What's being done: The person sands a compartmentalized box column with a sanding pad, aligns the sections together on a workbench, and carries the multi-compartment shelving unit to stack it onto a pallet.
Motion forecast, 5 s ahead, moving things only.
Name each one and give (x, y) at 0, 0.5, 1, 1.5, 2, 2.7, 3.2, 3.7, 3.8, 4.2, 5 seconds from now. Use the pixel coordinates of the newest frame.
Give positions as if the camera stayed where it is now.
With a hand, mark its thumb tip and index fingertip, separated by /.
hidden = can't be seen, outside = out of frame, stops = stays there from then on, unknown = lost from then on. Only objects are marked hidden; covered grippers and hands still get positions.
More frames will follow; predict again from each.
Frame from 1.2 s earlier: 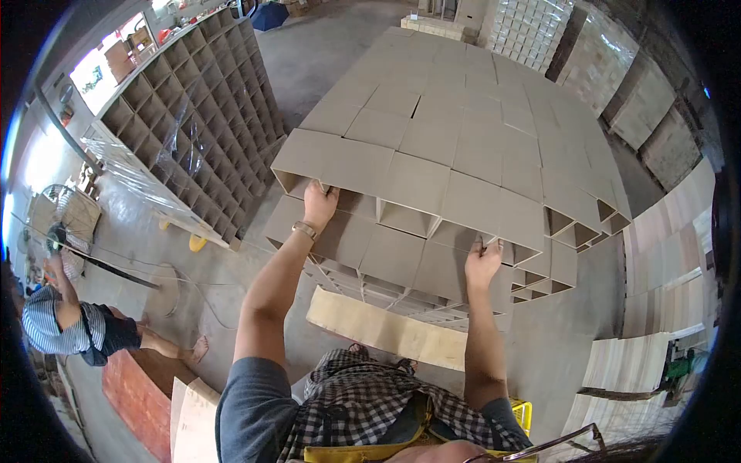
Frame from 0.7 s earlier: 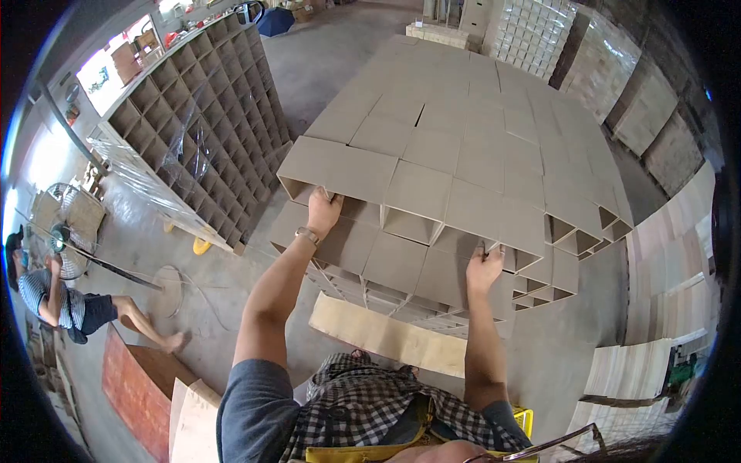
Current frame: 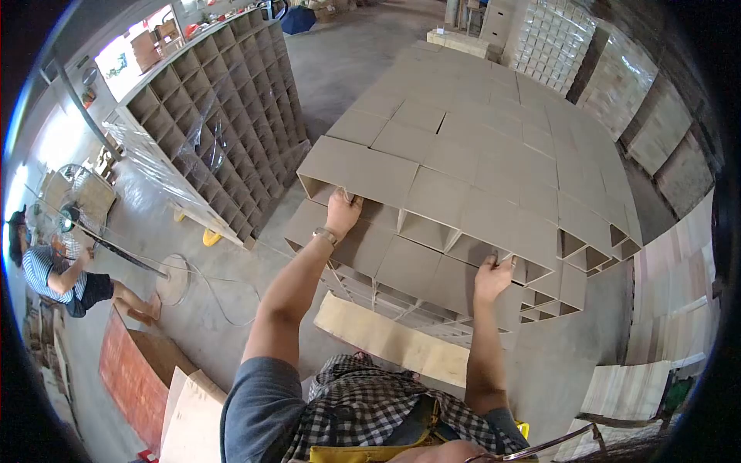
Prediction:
row of open-ended brown box compartments: (431, 203) (435, 203) (435, 203) (432, 204) (423, 208) (424, 203) (441, 204) (449, 213) (447, 213) (475, 222) (459, 211)
left hand: (361, 196)/(357, 184) (361, 194)/(357, 184) (360, 189)/(359, 182) (366, 201)/(361, 190) (285, 179)/(285, 169) (309, 145)/(329, 145) (305, 141)/(332, 145) (313, 144)/(340, 151) (318, 147)/(342, 152) (350, 147)/(373, 153) (342, 151)/(366, 158)
right hand: (494, 259)/(508, 250) (496, 256)/(509, 250) (497, 257)/(510, 251) (497, 257)/(511, 249) (536, 314)/(556, 297) (524, 281)/(547, 268) (576, 273)/(573, 264) (584, 290)/(587, 291) (579, 287)/(584, 291) (586, 291)/(584, 294) (592, 247)/(596, 243)

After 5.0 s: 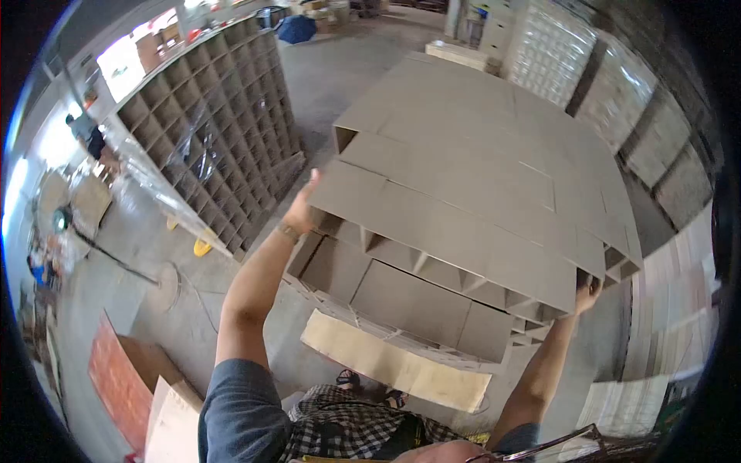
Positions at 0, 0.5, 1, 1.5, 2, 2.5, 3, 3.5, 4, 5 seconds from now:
row of open-ended brown box compartments: (440, 236) (438, 233) (457, 239) (455, 239) (441, 236) (432, 230) (420, 225) (414, 224) (421, 227) (435, 233)
left hand: (313, 171)/(340, 177) (311, 173)/(337, 181) (312, 168)/(340, 173) (320, 173)/(345, 176) (320, 169)/(341, 174) (310, 168)/(333, 175) (301, 167)/(321, 172) (297, 164)/(317, 170) (302, 150)/(329, 160) (309, 153)/(331, 160)
right hand: (589, 272)/(593, 267) (586, 277)/(594, 271) (567, 315)/(584, 292) (574, 281)/(573, 267) (563, 281)/(559, 269) (551, 275)/(554, 266) (540, 274)/(543, 267) (534, 276)/(538, 272) (569, 288)/(561, 271) (564, 267)/(541, 256)

